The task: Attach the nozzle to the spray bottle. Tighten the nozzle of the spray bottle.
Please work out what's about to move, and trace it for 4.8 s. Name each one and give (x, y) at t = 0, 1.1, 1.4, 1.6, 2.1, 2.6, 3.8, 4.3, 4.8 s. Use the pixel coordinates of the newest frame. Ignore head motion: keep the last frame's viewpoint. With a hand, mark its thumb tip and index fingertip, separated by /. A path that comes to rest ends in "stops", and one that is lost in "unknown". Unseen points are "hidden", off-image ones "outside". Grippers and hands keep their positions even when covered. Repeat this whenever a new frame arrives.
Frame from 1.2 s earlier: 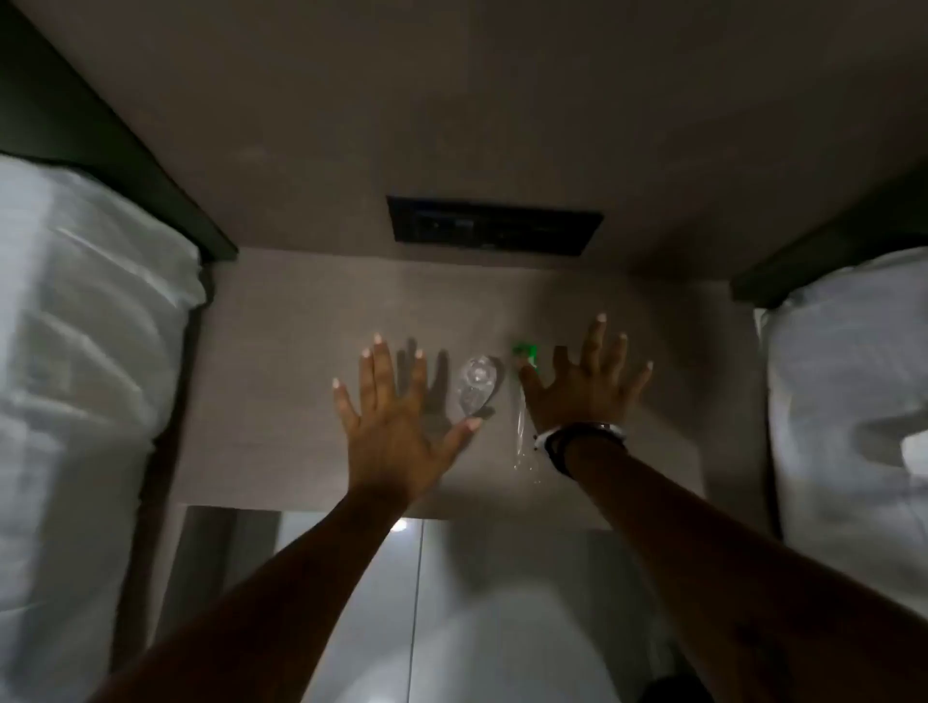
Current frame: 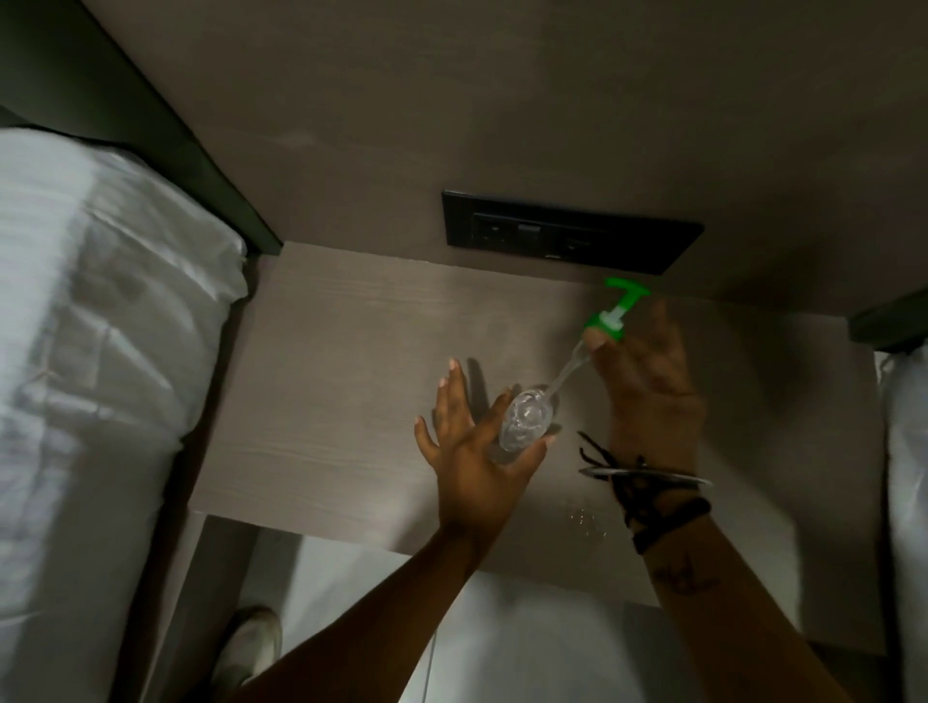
small clear plastic bottle: (526, 419) (523, 432) (515, 433) (518, 430) (515, 428) (517, 426) (514, 425) (516, 413) (506, 414)
green pump nozzle with tube: (608, 322) (532, 406) (536, 404) (532, 407) (536, 408) (529, 403) (541, 403) (540, 410) (549, 411)
left hand: (554, 439)/(520, 386) (528, 438)/(515, 391) (540, 439)/(520, 406) (530, 433)/(516, 396) (540, 435)/(518, 390) (528, 433)/(517, 397) (538, 443)/(526, 420) (517, 448)/(532, 394) (521, 429)/(519, 374)
right hand: (595, 334)/(623, 299) (489, 451)/(525, 357) (502, 425)/(533, 394) (491, 443)/(515, 370) (520, 425)/(527, 386) (500, 427)/(531, 378) (498, 423)/(531, 384) (526, 440)/(542, 384) (536, 399)/(562, 389)

